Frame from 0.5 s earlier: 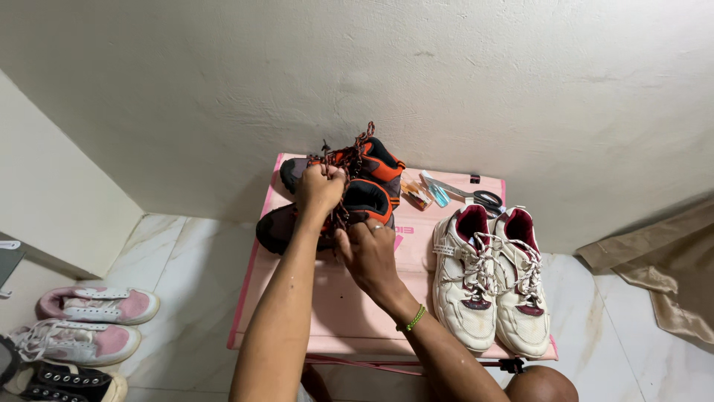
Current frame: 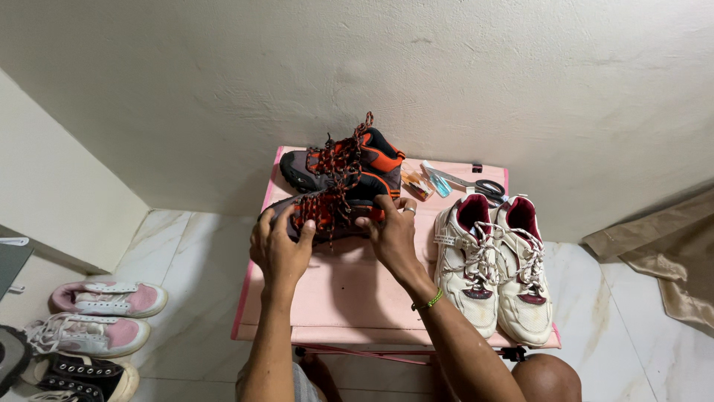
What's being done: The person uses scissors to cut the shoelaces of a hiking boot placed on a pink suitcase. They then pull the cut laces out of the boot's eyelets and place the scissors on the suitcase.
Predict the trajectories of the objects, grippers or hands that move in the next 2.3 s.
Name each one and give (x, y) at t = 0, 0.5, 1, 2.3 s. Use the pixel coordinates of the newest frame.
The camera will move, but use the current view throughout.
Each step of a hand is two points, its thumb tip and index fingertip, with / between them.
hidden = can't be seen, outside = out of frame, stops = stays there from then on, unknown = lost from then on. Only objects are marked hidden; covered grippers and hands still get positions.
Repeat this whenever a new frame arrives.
gray and orange hiking boot: (331, 214) (358, 264) stops
left hand: (310, 223)/(292, 207) (340, 249)/(331, 227) (351, 224)/(361, 203) (351, 217)/(341, 202)
right hand: (358, 220)/(374, 202) (381, 228)/(380, 205) (385, 225)/(396, 209) (382, 250)/(392, 232)

